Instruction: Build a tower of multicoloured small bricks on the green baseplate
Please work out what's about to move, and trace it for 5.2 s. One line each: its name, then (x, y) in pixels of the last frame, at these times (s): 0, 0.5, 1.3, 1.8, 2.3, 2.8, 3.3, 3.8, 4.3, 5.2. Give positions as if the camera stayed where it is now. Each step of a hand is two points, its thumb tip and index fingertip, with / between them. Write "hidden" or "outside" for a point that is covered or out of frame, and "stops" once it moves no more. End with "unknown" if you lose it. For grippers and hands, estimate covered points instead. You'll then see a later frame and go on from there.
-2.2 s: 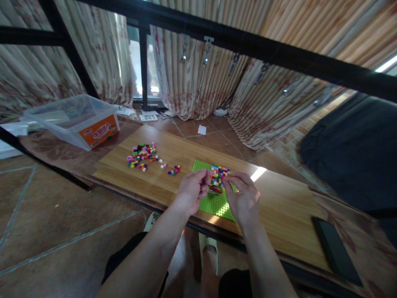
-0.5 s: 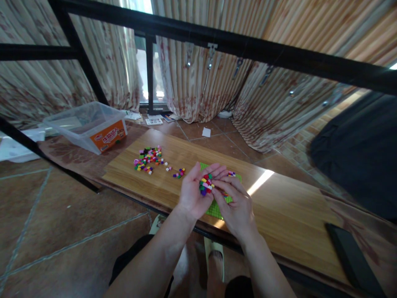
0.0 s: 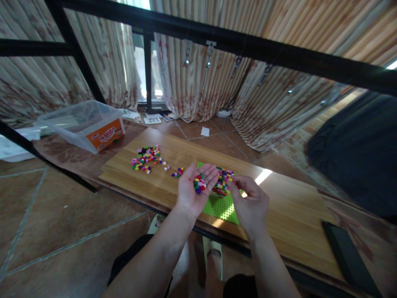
handful of small multicoloured bricks: (200, 184) (197, 183) (197, 183) (196, 184) (200, 184) (203, 185) (205, 190) (211, 190) (207, 187) (201, 183)
small white brick: hidden hidden hidden hidden hidden (208, 186) (220, 179) (221, 179) (220, 179) (224, 180)
left hand: (195, 164)/(208, 166) (192, 165)/(202, 166) (191, 165)/(201, 166) (191, 165)/(203, 167) (193, 163)/(208, 165) (195, 161)/(215, 164) (210, 173)/(215, 177) (223, 176)/(221, 182) (224, 176)/(220, 184) (205, 171)/(210, 175)
right hand: (231, 182)/(230, 180) (230, 182)/(226, 179) (229, 182)/(225, 182) (228, 183)/(224, 182) (223, 185)/(219, 180) (211, 189)/(207, 185) (224, 183)/(221, 179) (224, 183)/(221, 178) (225, 183)/(221, 180) (228, 182)/(224, 181)

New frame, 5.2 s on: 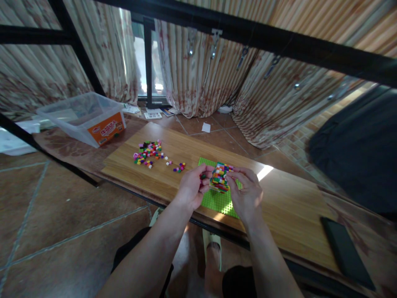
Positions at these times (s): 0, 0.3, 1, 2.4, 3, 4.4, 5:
small red brick: hidden hidden hidden (207, 179) (219, 176) stops
left hand: (207, 166)/(212, 169) (206, 167)/(211, 170) (207, 168)/(212, 170) (193, 154)/(210, 156) (198, 161)/(210, 163) (199, 166)/(206, 167) (199, 166)/(206, 167)
right hand: (230, 177)/(226, 176) (227, 176)/(225, 176) (227, 177)/(224, 177) (211, 185)/(208, 177) (223, 179)/(217, 175) (225, 175)/(220, 174) (222, 176)/(217, 175)

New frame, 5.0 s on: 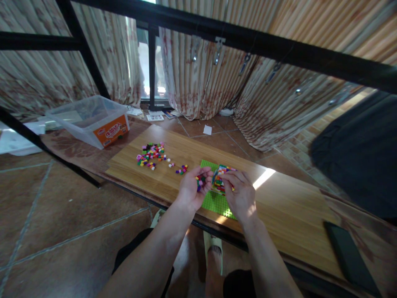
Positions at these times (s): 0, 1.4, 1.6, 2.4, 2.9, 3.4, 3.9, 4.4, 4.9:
small pink brick: hidden hidden hidden (211, 181) (220, 176) (222, 176) (226, 176) (222, 176) hidden
left hand: (202, 168)/(208, 169) (201, 169)/(208, 169) (200, 168)/(207, 169) (199, 158)/(217, 161) (210, 167)/(216, 171) (224, 173)/(219, 181) (209, 169)/(213, 173) (211, 170)/(215, 175) (221, 170)/(218, 180)
right hand: (224, 178)/(219, 177) (224, 185)/(217, 175) (224, 185)/(218, 175) (215, 186)/(212, 178) (221, 180)/(218, 176) (226, 179)/(222, 177) (228, 178)/(224, 175) (224, 176)/(222, 176) (224, 176)/(222, 177)

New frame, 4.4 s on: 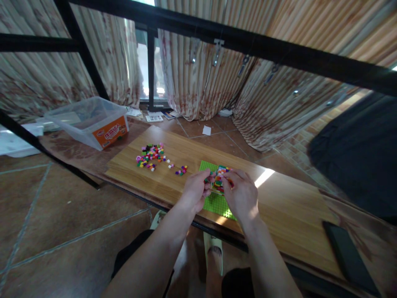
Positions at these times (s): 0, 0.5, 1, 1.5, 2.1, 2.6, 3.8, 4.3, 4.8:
left hand: (211, 171)/(215, 176) (220, 171)/(218, 181) (218, 172)/(216, 182) (214, 169)/(213, 178) (215, 169)/(215, 178) (220, 171)/(218, 181) (211, 168)/(215, 174) stops
right hand: (224, 177)/(222, 177) (224, 177)/(221, 177) (224, 178)/(220, 177) (223, 183)/(219, 176) (225, 183)/(222, 174) (227, 180)/(223, 173) (220, 177)/(218, 176) (221, 180)/(218, 175) (216, 184)/(217, 175)

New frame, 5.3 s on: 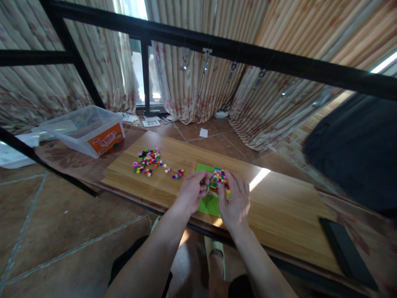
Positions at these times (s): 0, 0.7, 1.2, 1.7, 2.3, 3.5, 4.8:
handful of small multicoloured bricks: hidden hidden hidden hidden (204, 183) (213, 187) (196, 190)
small coloured brick: hidden hidden hidden hidden hidden (220, 188) (231, 183)
left hand: (207, 172)/(211, 178) (217, 178)/(212, 181) (218, 177)/(211, 179) (219, 177)/(211, 178) (195, 164)/(209, 165) (200, 163)/(220, 163) (202, 178)/(203, 177)
right hand: (222, 185)/(224, 172) (238, 182)/(233, 178) (239, 181)/(235, 177) (234, 179)/(230, 176) (235, 185)/(229, 181) (225, 192)/(222, 192) (234, 186)/(230, 185)

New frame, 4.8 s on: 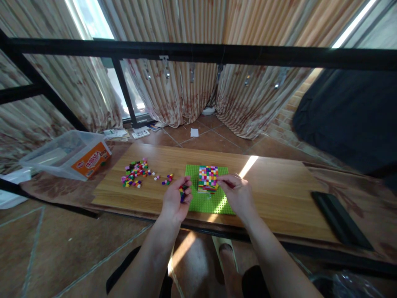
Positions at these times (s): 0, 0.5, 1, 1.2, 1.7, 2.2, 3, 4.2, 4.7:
handful of small multicoloured bricks: (183, 193) (184, 193) (185, 193) (186, 194) (188, 189) (196, 190) (181, 189) stops
small pale pink brick: hidden hidden hidden hidden hidden (202, 187) (213, 178) stops
left hand: (187, 179)/(188, 179) (188, 180)/(188, 179) (189, 181)/(190, 179) (190, 181)/(191, 180) (178, 171)/(192, 171) (182, 170)/(204, 167) (173, 171)/(184, 170) stops
right hand: (220, 181)/(216, 180) (217, 181)/(219, 175) (217, 180)/(219, 175) (217, 180)/(218, 175) (232, 171)/(233, 169) (206, 186)/(198, 180) (216, 180)/(212, 178) (215, 176)/(219, 170) (215, 176)/(216, 171)

